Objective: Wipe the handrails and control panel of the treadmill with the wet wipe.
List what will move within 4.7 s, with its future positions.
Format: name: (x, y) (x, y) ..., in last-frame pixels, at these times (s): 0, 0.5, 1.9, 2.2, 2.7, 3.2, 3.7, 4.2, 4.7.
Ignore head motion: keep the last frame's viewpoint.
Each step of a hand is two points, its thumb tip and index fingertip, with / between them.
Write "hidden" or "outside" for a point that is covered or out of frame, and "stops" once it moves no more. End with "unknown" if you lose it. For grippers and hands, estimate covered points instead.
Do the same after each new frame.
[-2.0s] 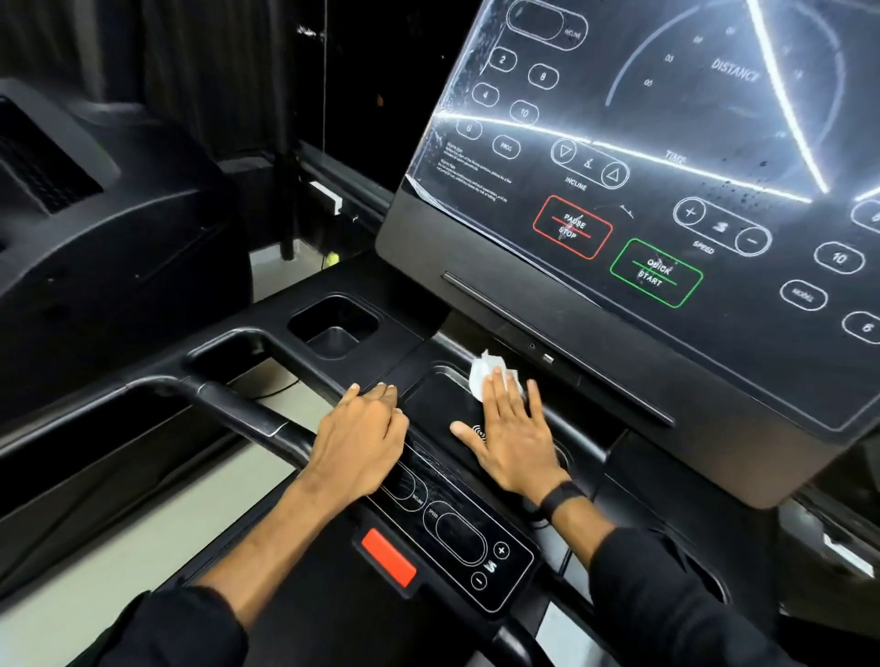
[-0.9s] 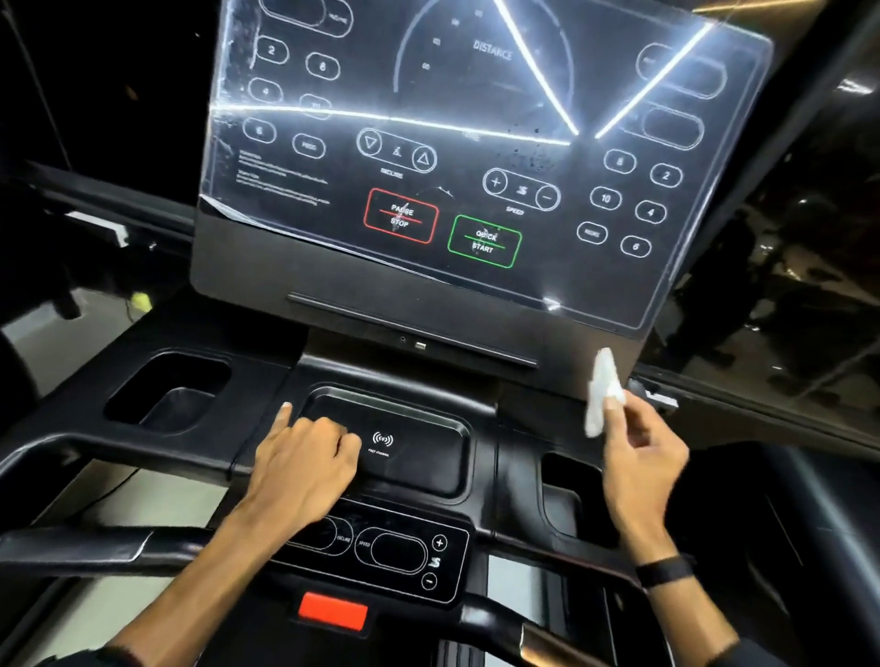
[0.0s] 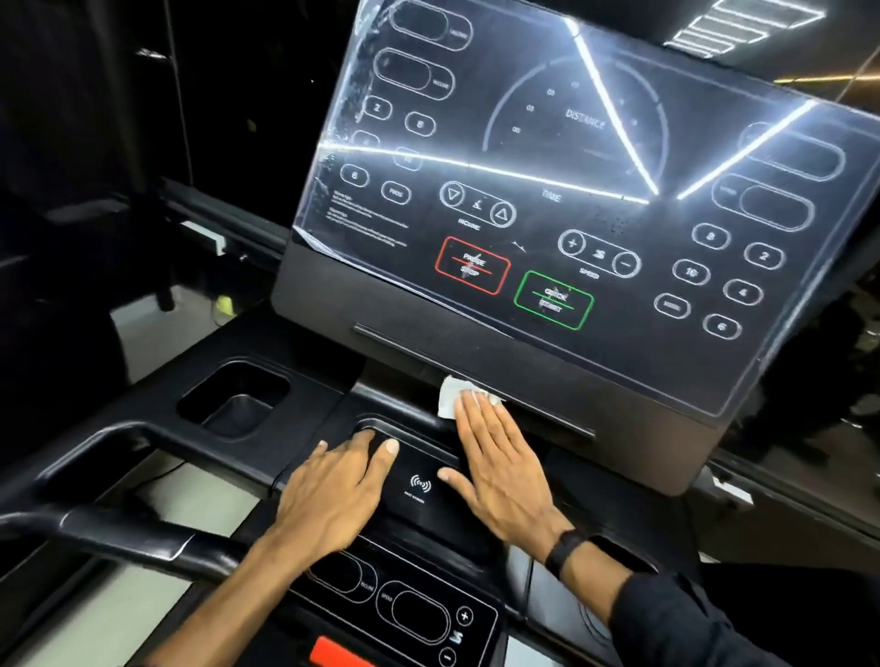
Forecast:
white wet wipe: (462, 397) (306, 317) (533, 375) (606, 410) (685, 367) (556, 277) (439, 226) (338, 151) (321, 175)
left hand: (390, 434)/(375, 417) (350, 426)/(318, 384) (382, 469)/(358, 435) (383, 472)/(363, 434) (396, 469)/(365, 425) (390, 423)/(343, 379) (359, 341)/(303, 306) (270, 245)/(234, 211) (291, 151)/(284, 114)
right hand: (434, 459)/(457, 396) (303, 382)/(307, 315) (532, 423)/(525, 391) (612, 457)/(601, 424) (627, 422)/(662, 373) (515, 364)/(524, 304) (418, 311)/(429, 251) (319, 233)/(336, 176) (344, 231)/(326, 169)

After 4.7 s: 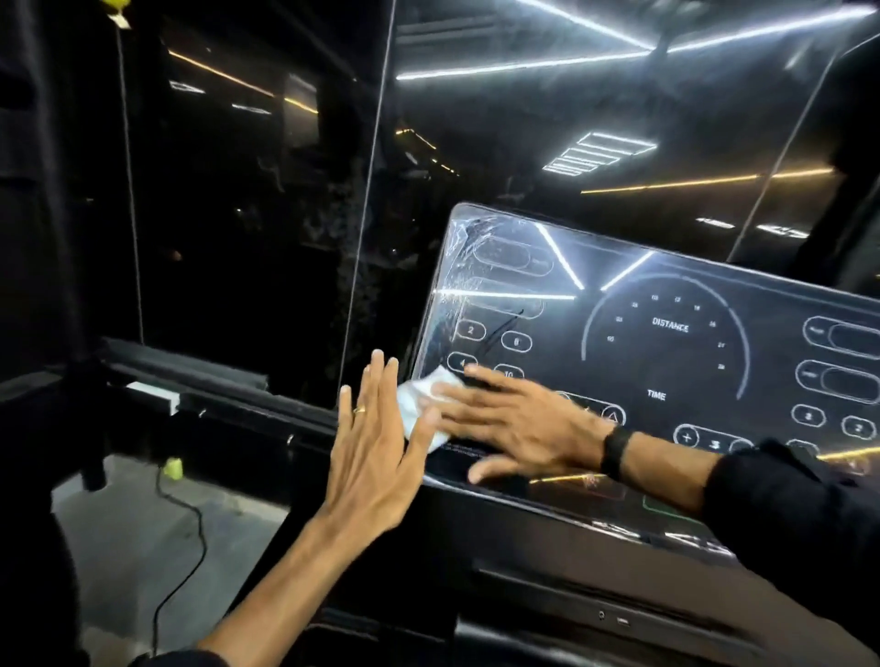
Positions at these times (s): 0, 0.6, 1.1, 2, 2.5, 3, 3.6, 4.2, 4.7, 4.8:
white wet wipe: (429, 404) (534, 279) (534, 475) (771, 393) (856, 393) (849, 516) outside outside outside outside
left hand: (433, 410)/(393, 354) (467, 359)/(430, 306) (529, 376)/(500, 316) (733, 433)/(683, 364) (792, 481)/(738, 411) (769, 503)/(717, 432) (681, 534)/(639, 456) outside outside outside
right hand: (465, 464)/(432, 397) (508, 348)/(532, 291) (592, 491)/(562, 425) (797, 459)/(766, 395) outside/(865, 381) (841, 591)/(841, 515) outside/(878, 622) outside (457, 665)/outside (434, 654)/outside

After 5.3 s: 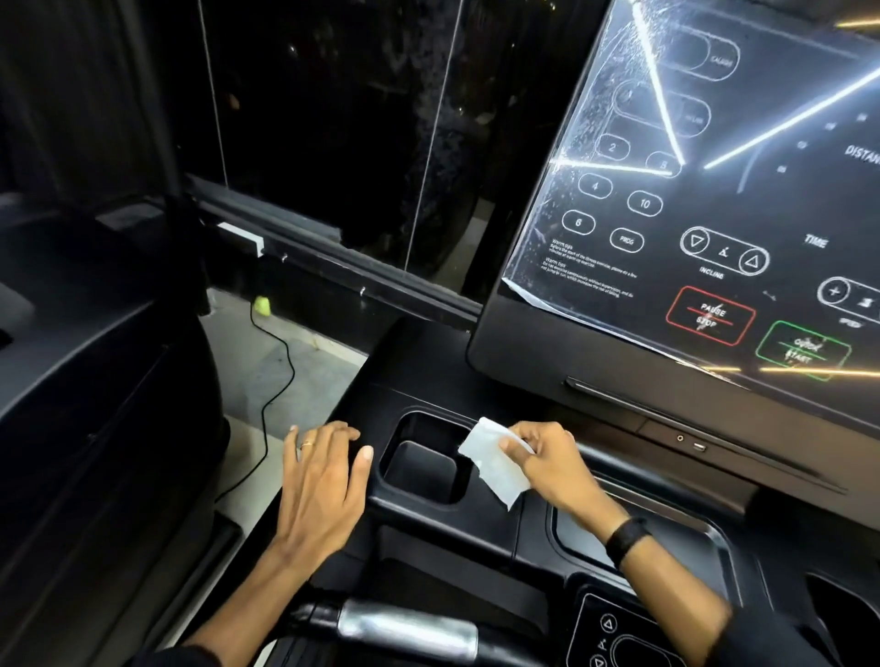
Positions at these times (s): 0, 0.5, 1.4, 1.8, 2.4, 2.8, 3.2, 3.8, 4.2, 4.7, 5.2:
white wet wipe: (496, 459) (466, 489) (506, 485) (532, 502) (754, 651) outside hidden outside outside outside hidden
left hand: (361, 447)/(354, 444) (361, 451)/(354, 448) (378, 469)/(378, 462) (475, 482)/(474, 484) (742, 641)/(731, 636) outside unknown
right hand: (501, 439)/(501, 458) (467, 476)/(474, 480) (519, 476)/(500, 470) (552, 490)/(536, 501) (786, 655)/(750, 638) outside unknown

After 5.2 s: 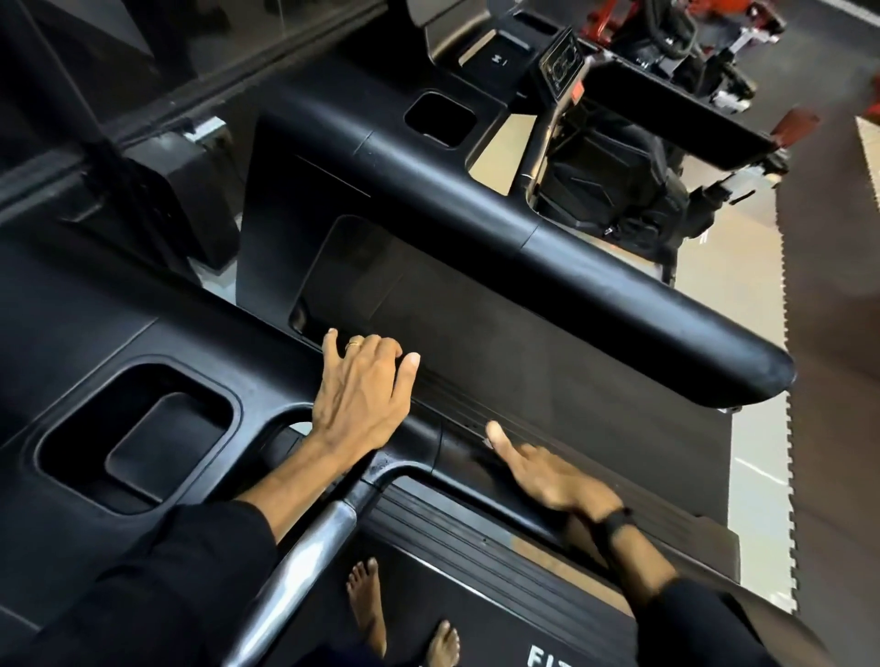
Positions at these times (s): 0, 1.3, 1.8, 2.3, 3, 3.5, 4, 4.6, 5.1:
white wet wipe: hidden (448, 429) (468, 432) (476, 431) (472, 441) (462, 427) (452, 419) (521, 460) (511, 457)
left hand: (412, 352)/(395, 362) (420, 355)/(397, 363) (458, 371)/(443, 375) (455, 366)/(442, 378) (454, 364)/(442, 379) (454, 364)/(442, 381) (453, 364)/(442, 380) (446, 374)/(436, 381) (441, 385)/(429, 401)
right hand: (487, 431)/(501, 451) (414, 470)/(431, 422) (434, 461)/(462, 447) (448, 430)/(470, 441) (422, 494)/(457, 432) (447, 444)/(455, 422) (463, 429)/(464, 440) (491, 459)/(530, 499) (472, 480)/(517, 495)

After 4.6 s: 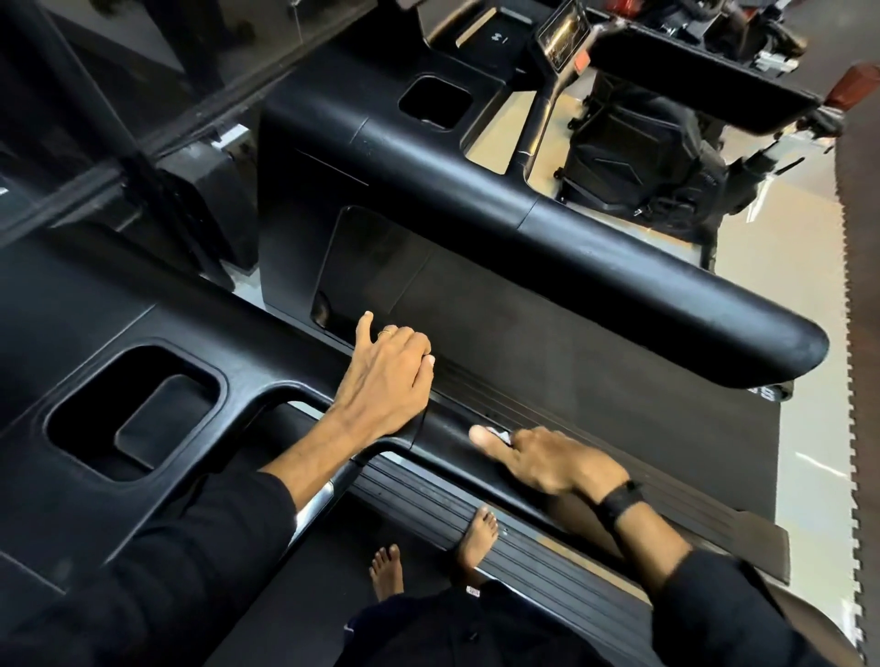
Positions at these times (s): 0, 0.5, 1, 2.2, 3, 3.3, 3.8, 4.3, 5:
white wet wipe: (500, 436) (492, 434) (501, 441) (443, 413) (465, 432) (491, 436) (482, 441) (476, 442) (452, 411)
left hand: (427, 352)/(421, 360) (424, 364)/(407, 378) (428, 364)/(412, 378) stops
right hand: (466, 433)/(512, 476) (447, 455)/(503, 473) (443, 450)/(501, 489) (424, 431)/(455, 429) (412, 433)/(452, 423) (433, 481)/(486, 483) (436, 447)/(485, 467) (418, 452)/(475, 479) (437, 423)/(455, 421)

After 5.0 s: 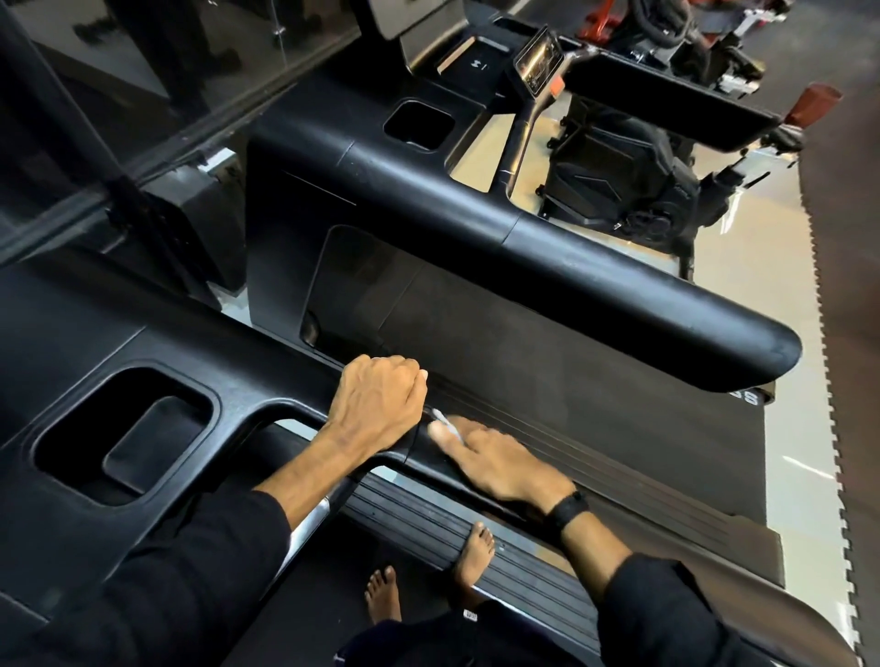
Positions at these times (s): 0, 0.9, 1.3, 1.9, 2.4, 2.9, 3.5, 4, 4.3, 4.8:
white wet wipe: (445, 424) (447, 419) (451, 432) (459, 427) (434, 420) (449, 435) (515, 469) (572, 499) hidden hidden
left hand: (418, 374)/(408, 393) (420, 376)/(405, 398) (420, 372)/(409, 395) (426, 374)/(408, 397) (432, 378)/(412, 400) (436, 379)/(415, 401) (502, 393)/(479, 417) (547, 407)/(527, 435) (570, 423)/(551, 456) (610, 443)/(592, 479)
right hand: (431, 435)/(448, 434) (400, 436)/(413, 427) (404, 440)/(420, 438) (460, 415)/(463, 433) (440, 426)/(438, 425) (425, 443)/(438, 423) (471, 447)/(480, 446) (531, 533)/(545, 476) (624, 500)/(607, 501) (644, 515)/(616, 505)

